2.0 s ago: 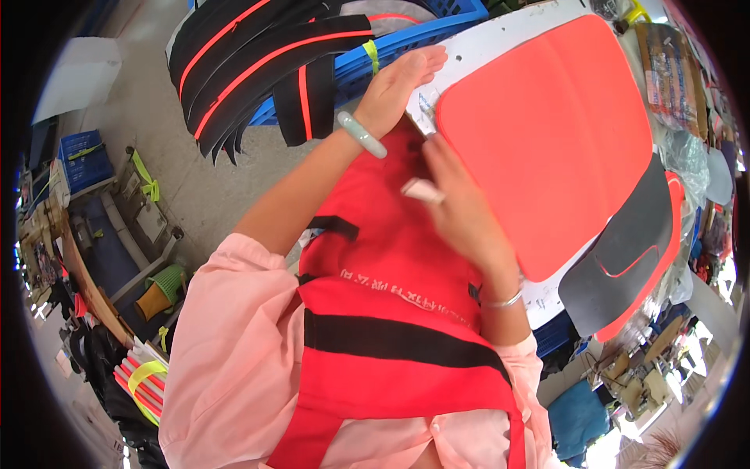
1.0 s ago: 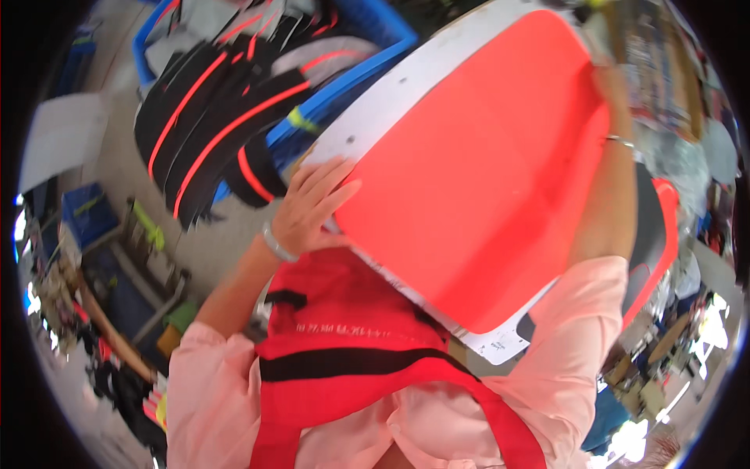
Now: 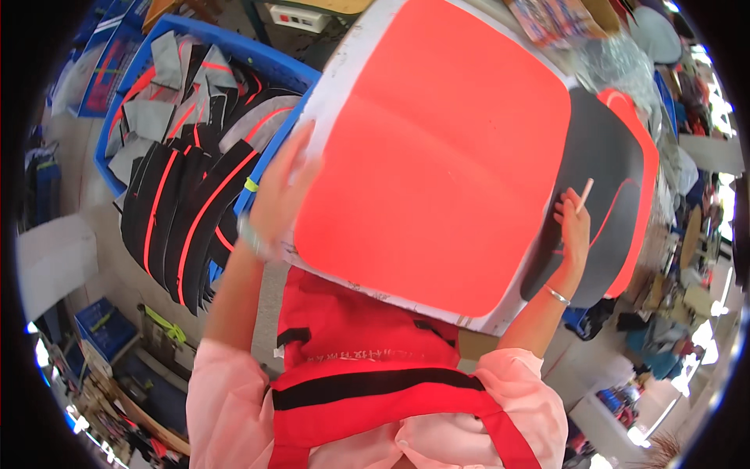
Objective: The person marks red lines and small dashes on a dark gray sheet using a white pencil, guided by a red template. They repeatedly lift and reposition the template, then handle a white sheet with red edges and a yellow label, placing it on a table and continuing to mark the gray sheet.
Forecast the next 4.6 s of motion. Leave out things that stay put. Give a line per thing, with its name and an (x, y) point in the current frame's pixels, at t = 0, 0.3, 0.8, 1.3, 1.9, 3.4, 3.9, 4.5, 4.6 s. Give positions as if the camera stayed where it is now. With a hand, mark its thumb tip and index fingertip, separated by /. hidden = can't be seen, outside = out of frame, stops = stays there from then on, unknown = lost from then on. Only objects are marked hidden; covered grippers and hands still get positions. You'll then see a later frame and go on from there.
white pencil: (582, 199) (558, 185) (521, 275) (589, 265) (604, 319) (485, 324) (504, 304) (502, 295) (501, 295)
dark gray slotted template sheet: (595, 197) (595, 197) (595, 197) (595, 197) (581, 211) (445, 156) (419, 183) (414, 189) (413, 189)
red fabric panel: (439, 158) (437, 190) (453, 202) (472, 171) (472, 171) (472, 171) hidden hidden hidden
left hand: (322, 167)/(310, 129) (340, 87)/(332, 71) (322, 178)/(310, 146) (305, 189)/(291, 153) (462, 247)/(462, 227) (370, 91)/(361, 64) (355, 74)/(338, 49) stops
right hand: (570, 194)/(567, 186) (543, 195)/(544, 183) (514, 281)/(517, 258) (579, 270)/(575, 260) (609, 305)/(603, 307) (480, 311)/(480, 304) (492, 301)/(484, 315) stops

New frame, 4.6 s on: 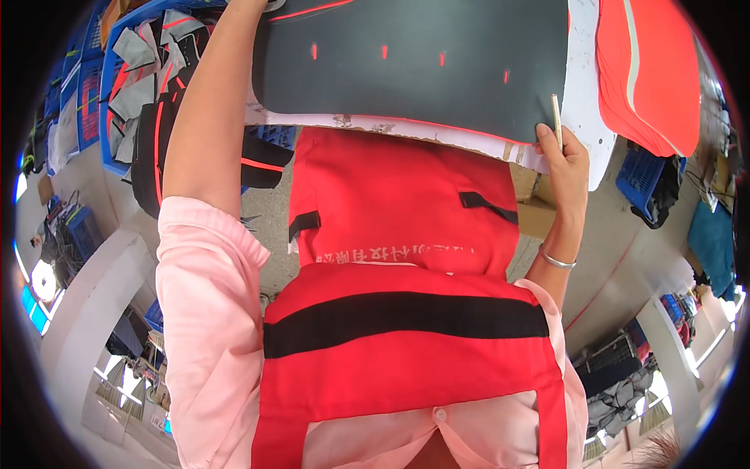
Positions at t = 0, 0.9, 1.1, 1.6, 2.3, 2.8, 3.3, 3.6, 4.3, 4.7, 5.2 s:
white pencil: (558, 124) (556, 98) (551, 99) (535, 103) (543, 106) (552, 117) (575, 129) (524, 91) (590, 78) (603, 98) (546, 100)
dark gray slotted template sheet: (410, 26) (423, 10) (433, 9) outside outside outside outside outside (427, 3) (452, 25) (446, 3)
left hand: outside outside outside (298, 4)/outside outside (307, 118)/(269, 52) (309, 119)/(266, 58) (277, 71)/(246, 40) outside (302, 1)/outside (366, 117)/(353, 58)
right hand: (541, 126)/(543, 148) (553, 111)/(557, 96) (551, 114)/(556, 98) (533, 119)/(555, 96) (535, 121)/(561, 96) (532, 131)/(559, 108) (562, 127)/(578, 108) (535, 79)/(498, 75) (625, 90)/(594, 52) (635, 110)/(607, 72) (524, 82)/(512, 84)

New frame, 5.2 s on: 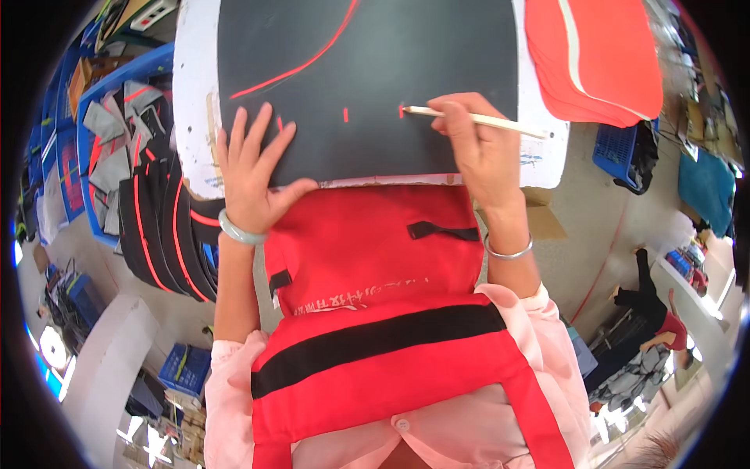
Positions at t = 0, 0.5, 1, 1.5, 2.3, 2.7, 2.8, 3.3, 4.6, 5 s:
white pencil: (475, 120) (377, 92) (545, 131) (521, 140) (440, 143) (409, 155) (412, 155) (345, 151) (523, 45) (544, 46)
dark gray slotted template sheet: (369, 53) (369, 53) (369, 53) (369, 53) (369, 53) (369, 53) (369, 53) (369, 53) (376, 38) (380, 31)
left hand: (311, 175)/(286, 122) (309, 168)/(285, 119) (313, 176)/(290, 125) (325, 182)/(294, 133) (327, 182)/(298, 133) (330, 184)/(298, 132) (330, 184)/(288, 126) (328, 174)/(262, 123) (324, 186)/(284, 127) (323, 187)/(284, 125)
right hand: (446, 108)/(437, 112) (374, 101)/(386, 103) (506, 104)/(497, 106) (480, 115)/(479, 120) (382, 127)/(386, 124) (363, 126)/(363, 122) (364, 128)/(363, 124) (300, 137)/(297, 131) (529, 82)/(525, 76) (532, 69)/(519, 61)

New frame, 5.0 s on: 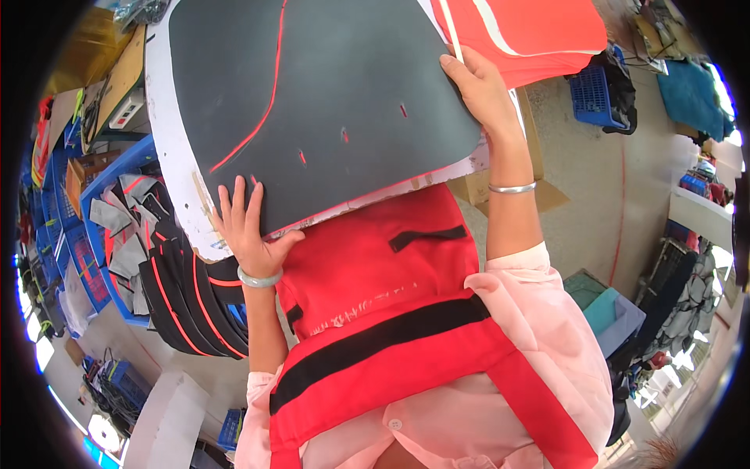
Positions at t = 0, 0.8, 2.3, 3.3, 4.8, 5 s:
white pencil: (451, 29) (400, 25) (408, 11) (432, 30) (374, 163) (380, 157)
dark gray slotted template sheet: (307, 80) (264, 51) (178, 38) (241, 52) (313, 97) (314, 97)
red fabric panel: hidden (345, 103) (335, 74) (343, 100) (337, 183) (335, 185)
left hand: (305, 225)/(258, 184) (243, 220)/(235, 188) (194, 197)/(201, 175) (247, 192)/(242, 161) (299, 196)/(288, 154) (325, 232)/(326, 213)
right hand: (446, 56)/(437, 54) (405, 51)/(428, 36) (413, 43)/(405, 47) (449, 58)/(447, 47) (396, 165)/(397, 158) (396, 164)/(394, 149)

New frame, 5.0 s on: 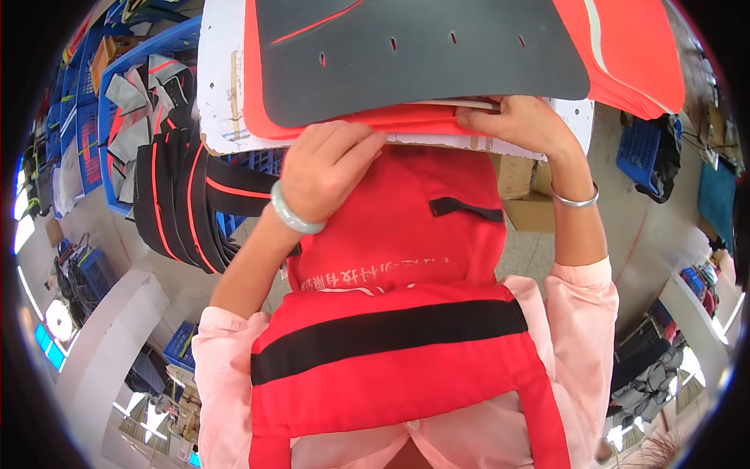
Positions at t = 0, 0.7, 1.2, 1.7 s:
red fabric panel: (387, 116) (400, 107) (402, 106) (420, 97)
left hand: (362, 157)/(375, 135) (373, 124)/(375, 116) (370, 123)/(371, 116) (385, 113)/(387, 103)
right hand: (467, 116)/(467, 102) (463, 129)/(470, 116) (462, 129)/(470, 118) (483, 115)/(490, 107)

